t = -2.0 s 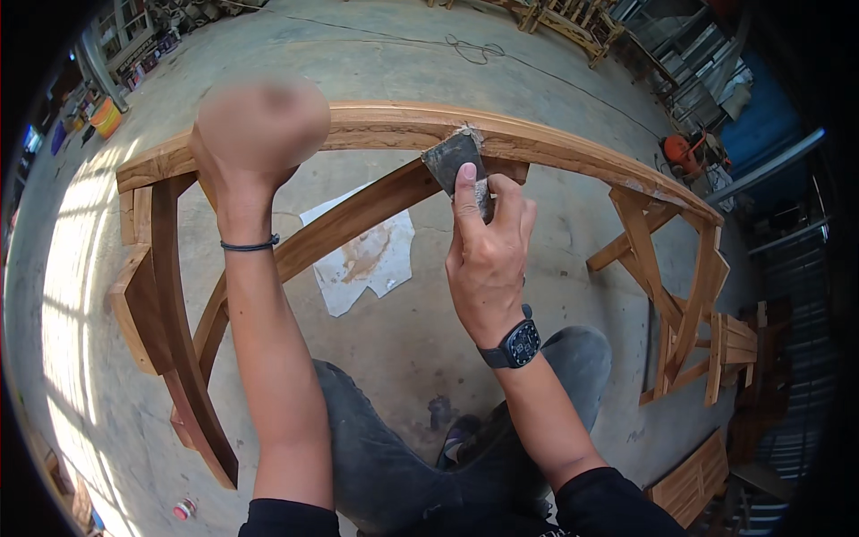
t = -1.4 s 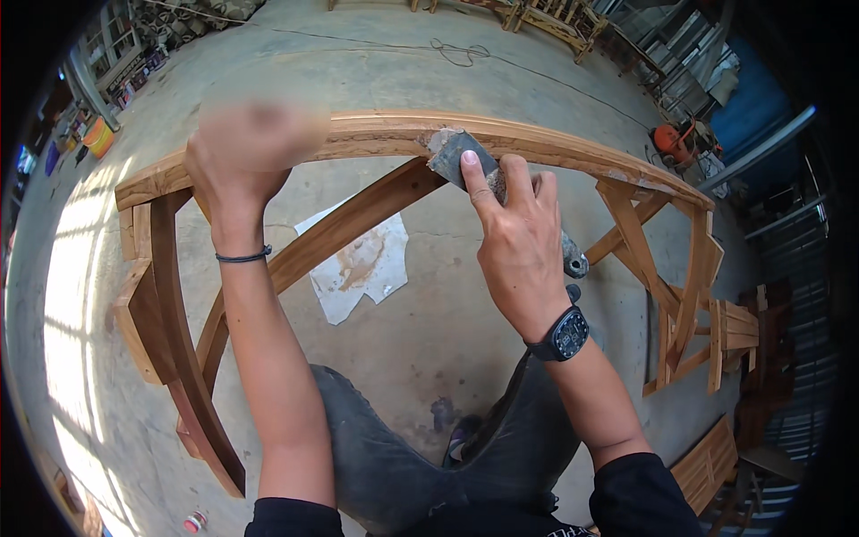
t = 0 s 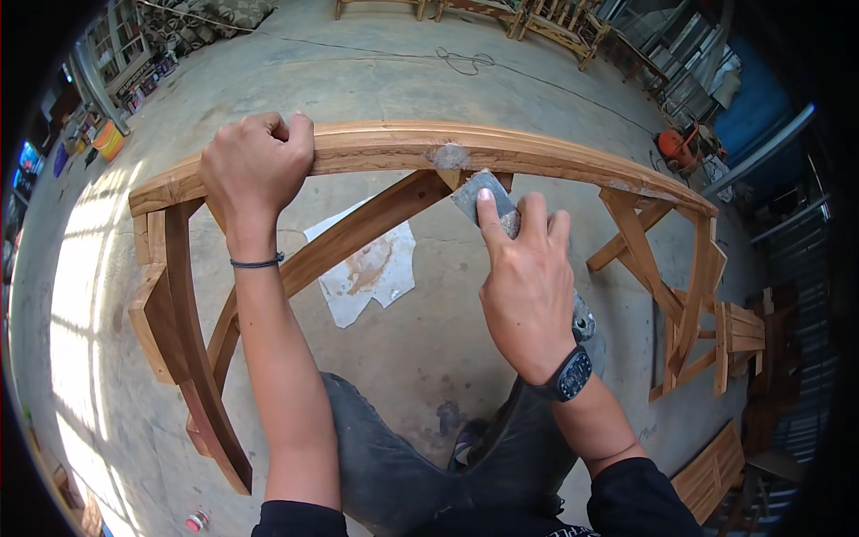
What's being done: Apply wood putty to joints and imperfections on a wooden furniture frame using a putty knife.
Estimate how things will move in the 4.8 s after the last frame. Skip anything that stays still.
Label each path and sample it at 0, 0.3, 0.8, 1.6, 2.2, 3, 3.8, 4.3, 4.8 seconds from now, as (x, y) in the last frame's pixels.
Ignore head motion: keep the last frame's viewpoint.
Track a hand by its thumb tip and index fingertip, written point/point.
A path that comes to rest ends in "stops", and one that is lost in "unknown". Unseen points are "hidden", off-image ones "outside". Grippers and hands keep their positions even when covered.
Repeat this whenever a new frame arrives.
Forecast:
metal putty knife with dark handle: (510, 228) (457, 230) (458, 229) (484, 227) (506, 231) (520, 253) (457, 256) (467, 249) (511, 270)
right hand: (507, 249)/(482, 188) (452, 240)/(455, 183) (439, 228)/(470, 181) (470, 229)/(502, 178) (498, 230)/(526, 183) (509, 235)/(531, 204) (461, 237)/(484, 201) (457, 243)/(478, 196) (499, 264)/(514, 218)

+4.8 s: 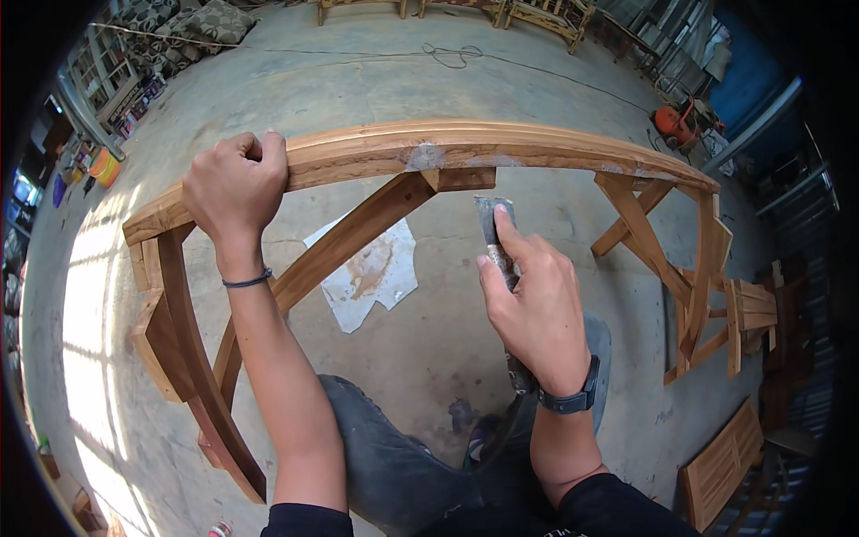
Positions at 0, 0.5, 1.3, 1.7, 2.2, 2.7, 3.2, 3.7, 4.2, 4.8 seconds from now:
metal putty knife with dark handle: (502, 266) (479, 231) (490, 236) (477, 265) (526, 239) (481, 258) (524, 216) (635, 242) (625, 209) (590, 267)
left hand: (267, 129)/(252, 153) (265, 127)/(254, 153) (263, 127)/(251, 154) (260, 128)/(250, 155) (259, 129)/(250, 157) (260, 126)/(251, 155) (257, 126)/(246, 151) (247, 129)/(234, 148) (236, 130)/(227, 153) (250, 129)/(237, 150)
right hand: (488, 261)/(501, 211) (470, 231)/(484, 189) (478, 233)/(488, 186) (467, 265)/(464, 217) (514, 247)/(502, 197) (475, 259)/(471, 209) (521, 226)/(500, 185) (625, 246)/(640, 215) (614, 213)/(631, 181) (586, 257)/(568, 258)

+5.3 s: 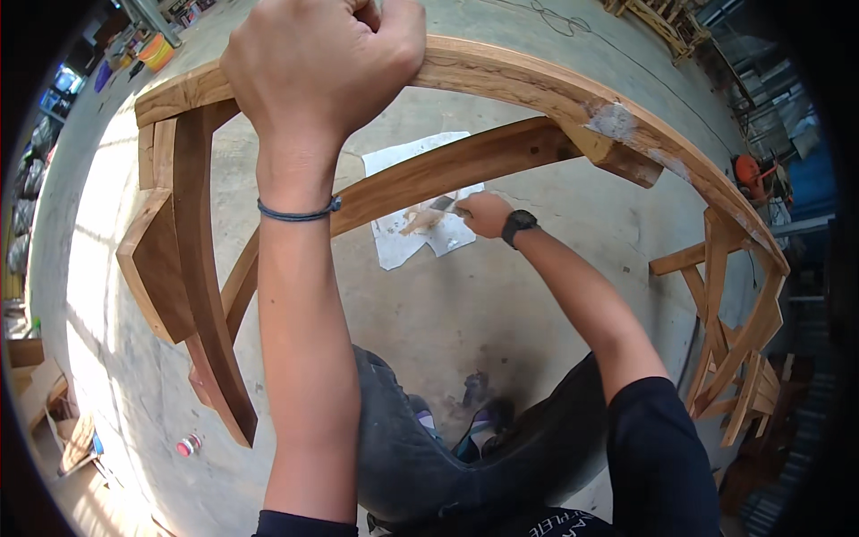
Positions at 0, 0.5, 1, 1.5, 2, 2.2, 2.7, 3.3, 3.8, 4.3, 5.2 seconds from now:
metal putty knife with dark handle: (460, 207) (435, 215) (511, 264) (691, 255) (681, 201) (695, 198) (723, 192) (675, 143) (706, 153) (726, 151) (690, 210)
left hand: outside/(366, 29) outside/(370, 36) (389, 4)/(366, 35) (387, 1)/(357, 41) (386, 4)/(365, 46) (388, 5)/(367, 46) (389, 7)/(368, 48) (381, 12)/(361, 50) (379, 16)/(354, 54) (376, 20)/(353, 54) (386, 5)/(355, 46)
right hand: (472, 218)/(466, 216) (442, 210)/(442, 208) (530, 273)/(504, 263) (688, 283)/(694, 225) (680, 228)/(680, 152) (694, 232)/(703, 150) (744, 250)/(724, 174) (724, 218)/(699, 162) (733, 189)/(709, 134) (736, 179)/(695, 136) (695, 253)/(679, 179)

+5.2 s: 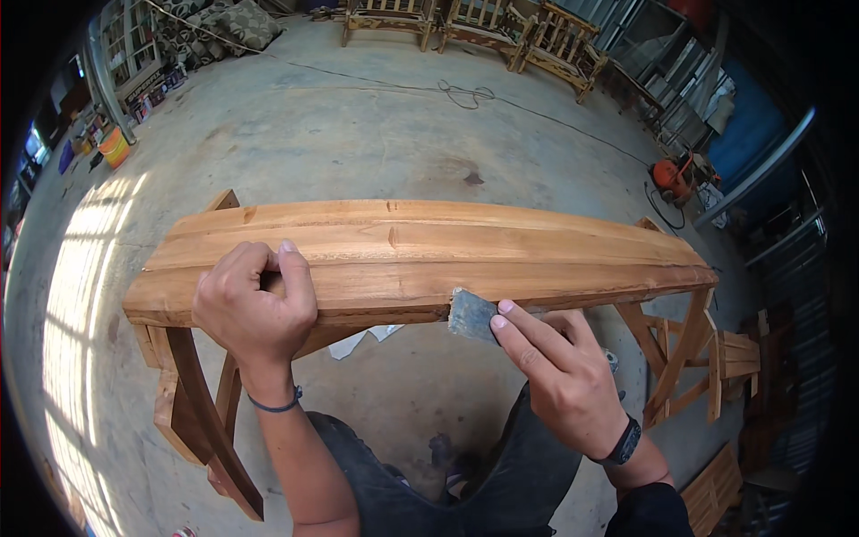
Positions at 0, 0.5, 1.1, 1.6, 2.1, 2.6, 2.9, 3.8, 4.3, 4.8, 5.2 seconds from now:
metal putty knife with dark handle: (521, 332) (527, 314) (532, 296) (527, 300) (532, 321) (548, 331) (539, 319) (494, 335) (471, 323) (582, 336) (467, 425)
left hand: (283, 238)/(272, 273) (284, 244)/(277, 278) (283, 244)/(276, 278) (282, 237)/(269, 273) (280, 242)/(274, 276) (283, 240)/(274, 273) (284, 241)/(276, 274) (287, 226)/(280, 264) (290, 218)/(280, 244) (301, 216)/(295, 231) (290, 213)/(283, 222)
right hand: (537, 354)/(501, 320) (564, 334)/(536, 298) (551, 331)/(525, 290) (566, 326)/(527, 291) (521, 353)/(489, 319) (541, 359)/(510, 321) (555, 349)/(527, 311) (503, 348)/(489, 324) (485, 341)/(474, 317) (580, 330)/(583, 295) (476, 409)/(463, 393)

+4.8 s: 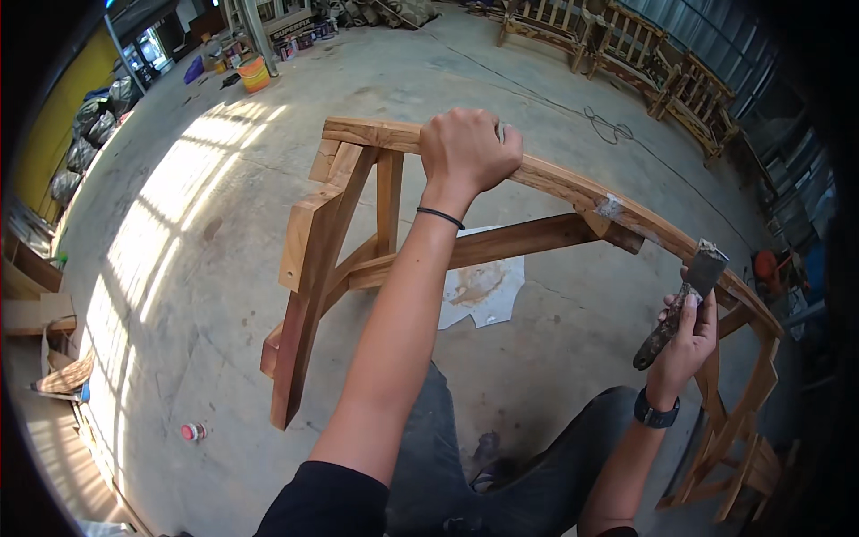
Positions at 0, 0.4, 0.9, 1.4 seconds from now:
metal putty knife with dark handle: (685, 303) (563, 374) (586, 302) (579, 268)
left hand: (500, 129)/(486, 142) (492, 124)/(478, 133) (492, 116)/(470, 127) (489, 118)/(473, 123)
right hand: (686, 294)/(690, 269) (578, 358)/(568, 343) (580, 305)/(577, 292) (569, 274)/(582, 247)

